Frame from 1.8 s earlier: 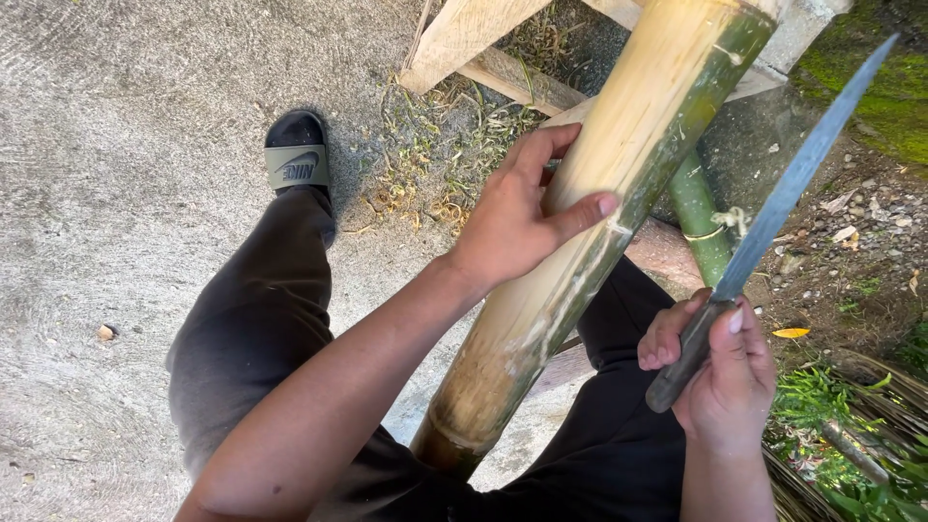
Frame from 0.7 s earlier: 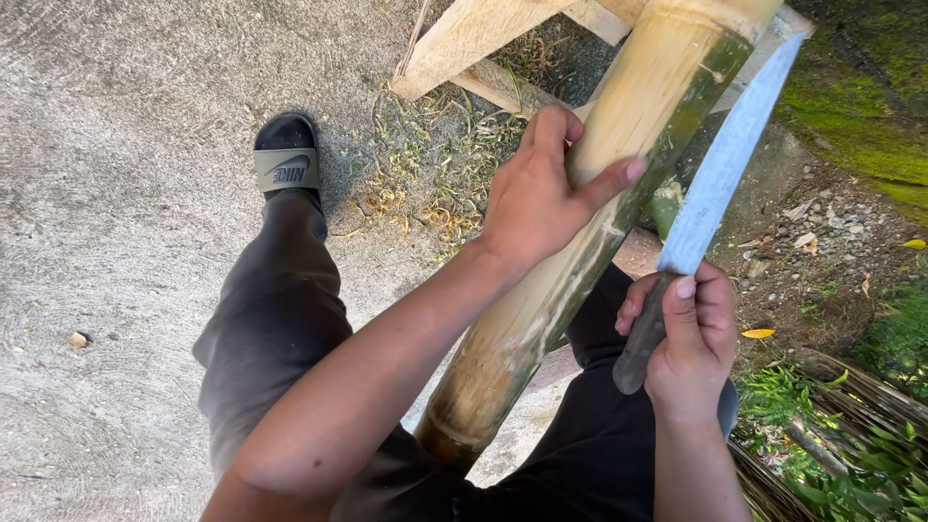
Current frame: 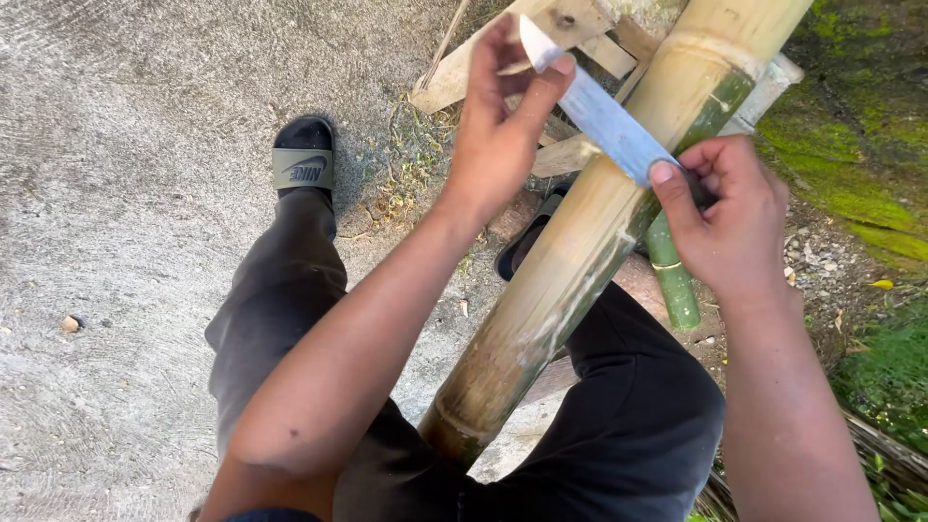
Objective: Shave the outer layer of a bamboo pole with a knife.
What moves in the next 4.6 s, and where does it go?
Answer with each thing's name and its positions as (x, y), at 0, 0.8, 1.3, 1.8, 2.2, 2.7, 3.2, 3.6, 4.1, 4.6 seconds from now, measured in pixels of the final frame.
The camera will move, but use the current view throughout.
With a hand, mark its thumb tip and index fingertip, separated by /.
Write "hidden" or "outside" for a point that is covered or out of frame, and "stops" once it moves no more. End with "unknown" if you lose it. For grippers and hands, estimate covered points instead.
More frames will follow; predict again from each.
large knife with dark wooden handle: (626, 142) (661, 267) (827, 258) (745, 250) (664, 170) (630, 171) (662, 149) (667, 146) stops
left hand: (564, 77)/(546, 39) (602, 232)/(575, 216) (649, 196)/(597, 125) (575, 90)/(568, 103) (555, 333)/(568, 213) (596, 223)/(577, 219) (620, 157)/(559, 131) (627, 159)/(566, 134) (633, 153)/(573, 136) (631, 158)/(574, 138)
right hand: (656, 166)/(691, 174) (688, 282)/(729, 269) (821, 293)/(778, 309) (733, 297)/(720, 304) (640, 200)/(631, 238) (692, 109)/(732, 127) (699, 81)/(719, 145) (724, 96)/(737, 143) (731, 99)/(742, 137) (732, 97)/(743, 142)

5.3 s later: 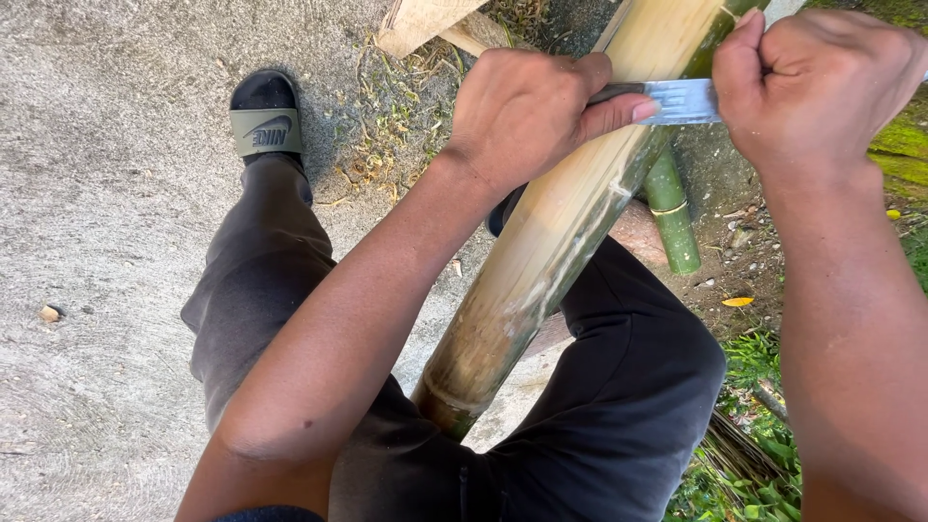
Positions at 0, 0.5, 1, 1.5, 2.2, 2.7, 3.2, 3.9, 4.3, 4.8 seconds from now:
large knife with dark wooden handle: (699, 100) (690, 116) (689, 112) (691, 109) (688, 121) (698, 108) (688, 131) (692, 125) (691, 135) (682, 142)
left hand: (652, 122)/(580, 98) (647, 131)/(571, 109) (645, 131)/(569, 105) (647, 129)/(573, 105) (644, 143)/(576, 117) (654, 128)/(581, 105) (640, 154)/(571, 129) (644, 154)/(578, 128) (644, 159)/(580, 130) (633, 167)/(568, 141)
right hand: (773, 46)/(779, 95) (758, 62)/(771, 114) (758, 55)/(765, 106) (766, 55)/(775, 106) (757, 57)/(768, 110) (767, 57)/(770, 98) (747, 68)/(763, 122) (742, 73)/(761, 125) (744, 79)/(764, 133) (751, 80)/(760, 130)

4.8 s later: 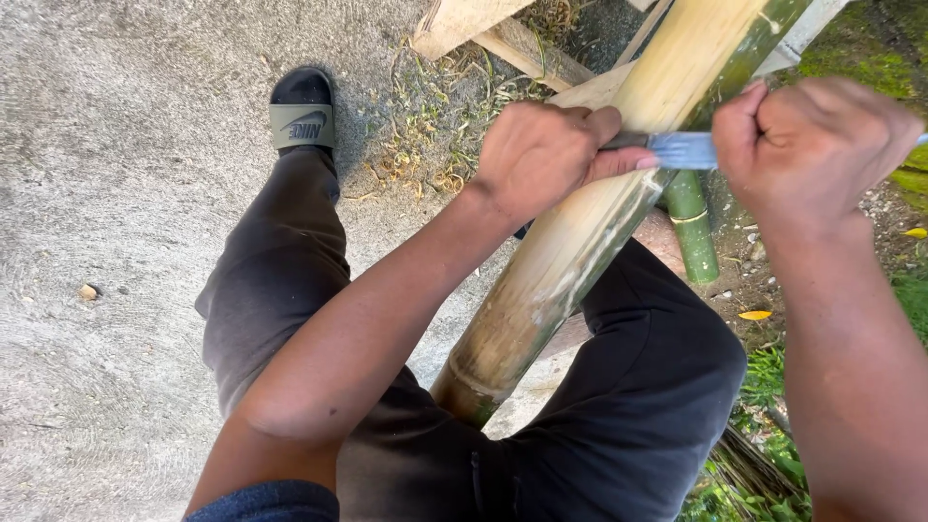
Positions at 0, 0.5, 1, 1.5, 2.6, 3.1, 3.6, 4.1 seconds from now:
large knife with dark wooden handle: (700, 151) (718, 129) (705, 140) (703, 134) (713, 118) (710, 117) (721, 104) (706, 117)
left hand: (652, 173)/(587, 146) (669, 151)/(603, 118) (659, 162)/(593, 131) (655, 158)/(589, 135) (681, 122)/(618, 110) (679, 118)/(612, 113) (689, 107)/(619, 104) (678, 120)/(611, 111)
right hand: (772, 92)/(779, 141) (786, 96)/(791, 136) (775, 98)/(783, 142) (778, 84)/(786, 128) (789, 72)/(796, 115) (790, 67)/(796, 116) (796, 65)/(802, 111) (781, 67)/(791, 112)

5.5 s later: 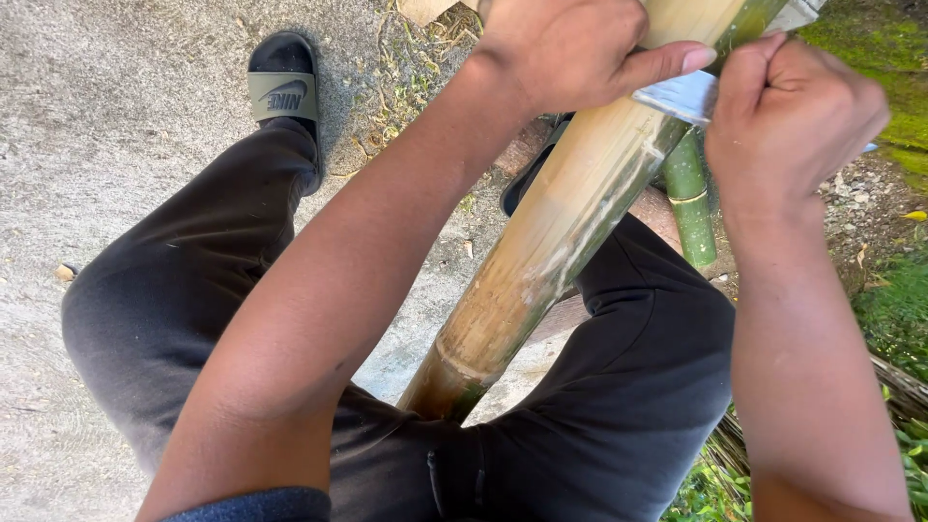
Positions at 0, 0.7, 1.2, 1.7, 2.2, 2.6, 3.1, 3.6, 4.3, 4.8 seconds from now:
large knife with dark wooden handle: (690, 97) (696, 87) (688, 102) (704, 59) (677, 101) (662, 120) (661, 118) (673, 97) (668, 99) (649, 120)
left hand: (703, 61)/(592, 67) (705, 51)/(606, 59) (690, 73)/(596, 84) (712, 13)/(643, 32) (678, 65)/(573, 78) (662, 89)/(561, 93) (662, 87)/(567, 98) (667, 64)/(579, 75) (653, 75)/(568, 96) (639, 99)/(551, 117)
right hand: (775, 60)/(760, 108) (793, 54)/(776, 102) (781, 53)/(761, 108) (797, 23)/(774, 74) (766, 69)/(744, 123) (757, 77)/(733, 135) (747, 83)/(730, 129) (754, 66)/(735, 117) (737, 52)/(733, 101) (716, 63)/(713, 116)

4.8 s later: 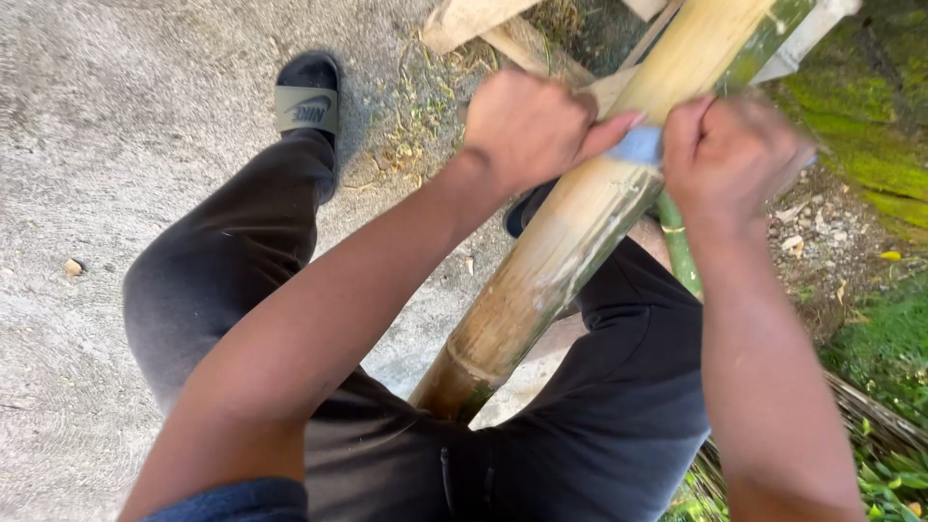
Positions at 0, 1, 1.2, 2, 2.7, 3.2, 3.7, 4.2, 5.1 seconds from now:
large knife with dark wooden handle: (645, 145) (613, 190) (625, 174) (617, 201) (568, 258) (587, 222) (580, 219) (560, 235) (551, 247)
left hand: (638, 126)/(558, 139) (602, 177)/(529, 186) (615, 158)/(538, 169) (607, 184)/(532, 193) (558, 251)/(494, 246) (576, 212)/(505, 216) (568, 206)/(509, 199) (544, 225)/(474, 233) (532, 238)/(476, 238)
right hand: (704, 99)/(701, 145) (668, 150)/(669, 193) (679, 128)/(681, 174) (669, 165)/(666, 203) (613, 227)/(615, 262) (628, 193)/(632, 225) (632, 180)/(632, 220) (601, 202)/(608, 236) (587, 213)/(593, 246)

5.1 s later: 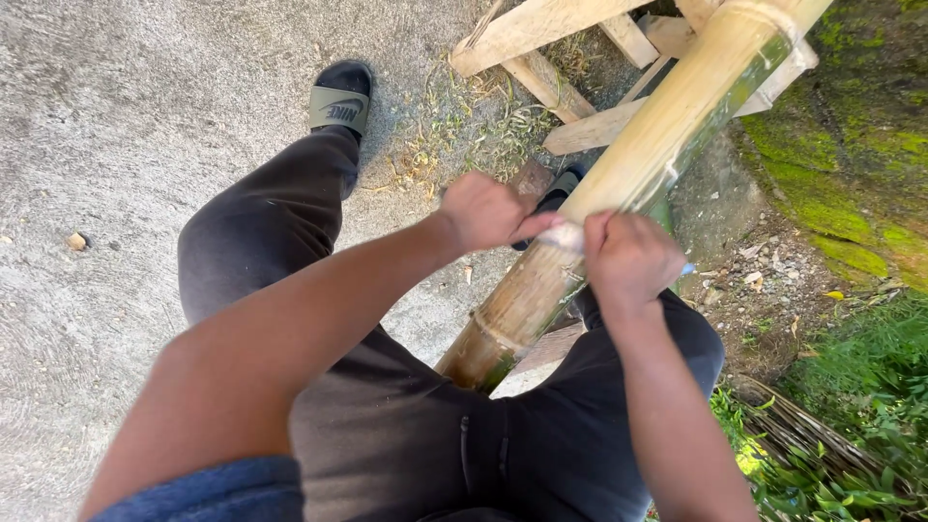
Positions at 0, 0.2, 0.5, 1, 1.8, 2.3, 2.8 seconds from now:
large knife with dark wooden handle: (571, 238) (567, 240) (601, 188) (588, 205) (572, 216) (549, 245) (563, 220)
left hand: (554, 229)/(500, 228) (552, 230)/(502, 228) (586, 182)/(528, 187) (577, 186)/(521, 189) (557, 210)/(510, 208) (537, 236)/(490, 229) (547, 212)/(501, 216)
right hand: (608, 208)/(611, 237) (606, 212)/(608, 241) (641, 161)/(640, 194) (634, 174)/(631, 205) (613, 186)/(613, 213) (590, 213)/(593, 244) (590, 192)/(597, 219)

